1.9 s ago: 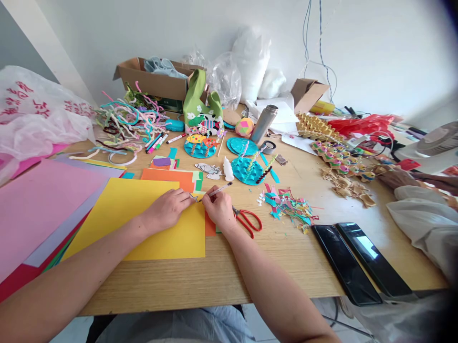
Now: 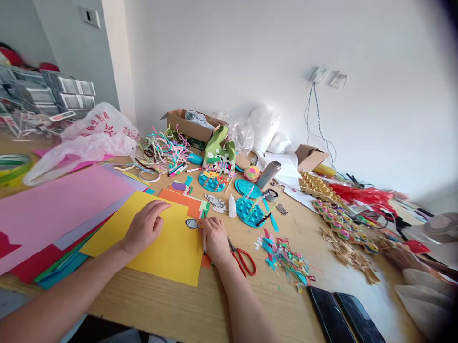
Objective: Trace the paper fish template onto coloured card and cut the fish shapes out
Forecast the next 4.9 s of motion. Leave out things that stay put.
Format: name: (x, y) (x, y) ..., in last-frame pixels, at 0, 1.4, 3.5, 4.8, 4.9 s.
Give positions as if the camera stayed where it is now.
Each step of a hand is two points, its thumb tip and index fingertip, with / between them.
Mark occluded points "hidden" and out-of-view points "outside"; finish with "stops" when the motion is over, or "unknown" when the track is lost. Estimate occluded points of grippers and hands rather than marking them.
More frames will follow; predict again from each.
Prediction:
clear ballpoint pen: (205, 236) (221, 203) (236, 238) stops
paper fish template: (192, 224) (209, 200) (216, 203) stops
left hand: (156, 214)/(171, 205) (160, 227)/(178, 221) unknown
right hand: (201, 228)/(197, 222) (214, 204)/(214, 196) unknown

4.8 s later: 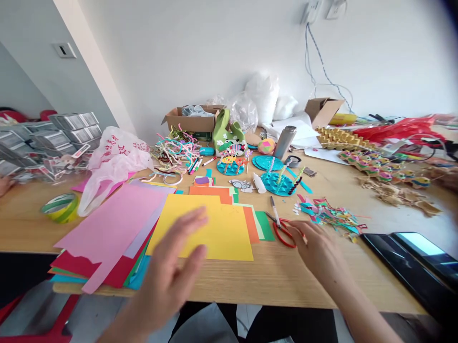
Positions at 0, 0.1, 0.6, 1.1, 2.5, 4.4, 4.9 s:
yellow card sheet: (204, 227) (204, 227) (204, 227) (204, 227) (199, 221) (202, 178) (193, 183)
clear ballpoint pen: (275, 211) (275, 211) (278, 210) (288, 212) stops
red-handled scissors: (280, 228) (280, 228) (280, 228) (280, 228) (254, 232) (285, 185) (256, 197)
left hand: (208, 258)/(217, 238) (222, 258)/(230, 245) (229, 267)/(234, 252) (229, 265)/(230, 253) (222, 265)/(234, 269) (200, 193)/(198, 186) (199, 194)/(198, 192)
right hand: (289, 227)/(284, 225) (281, 223)/(283, 225) (290, 215)/(292, 224) (294, 232)/(286, 234) (239, 230)/(248, 226) (267, 182)/(279, 183) (242, 196)/(251, 196)

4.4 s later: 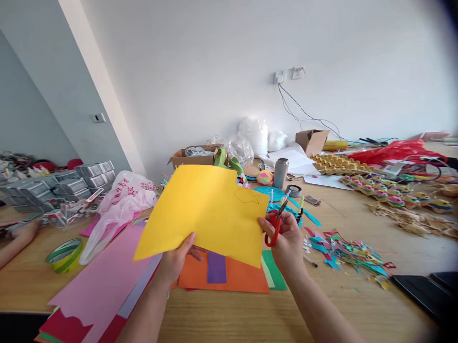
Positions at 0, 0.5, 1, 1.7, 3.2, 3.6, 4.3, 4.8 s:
yellow card sheet: (204, 214) (195, 218) (180, 215) (176, 219) (175, 223) stops
red-handled scissors: (276, 222) (253, 236) (249, 239) (248, 248) stops
left hand: (197, 234)/(197, 226) (198, 234)/(197, 232) (190, 229)/(191, 227) (188, 230)/(185, 223) (193, 231)/(185, 223) stops
right hand: (260, 220)/(274, 219) (239, 235)/(251, 233) (241, 228)/(241, 240) (238, 243)/(243, 249) (234, 242)/(245, 256) stops

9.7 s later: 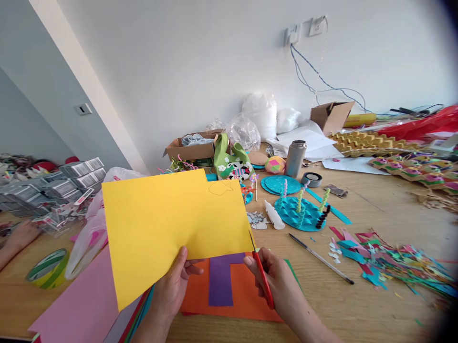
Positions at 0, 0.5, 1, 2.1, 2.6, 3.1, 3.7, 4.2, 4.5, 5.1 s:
yellow card sheet: (176, 229) (176, 228) (175, 229) (176, 227) (177, 227) (176, 225) (173, 226) (178, 227) (181, 228) (186, 230)
red-handled scissors: (259, 265) (259, 265) (259, 266) (257, 269) (254, 272) (253, 273) (255, 269) (256, 268) (258, 265) (261, 264)
left hand: (190, 247)/(186, 232) (190, 247)/(187, 233) (189, 247)/(185, 234) (187, 245)/(183, 238) (186, 245)/(181, 240) (180, 244)/(175, 235) (180, 243)/(173, 236) (185, 245)/(180, 237) (188, 246)/(179, 234) (193, 248)/(185, 237)
right hand: (240, 256)/(259, 271) (241, 255)/(257, 271) (241, 256)/(256, 271) (239, 261)/(256, 275) (236, 264)/(252, 278) (234, 266)/(250, 282) (237, 259)/(252, 278) (237, 259)/(253, 278) (238, 257)/(252, 276) (242, 251)/(257, 271)

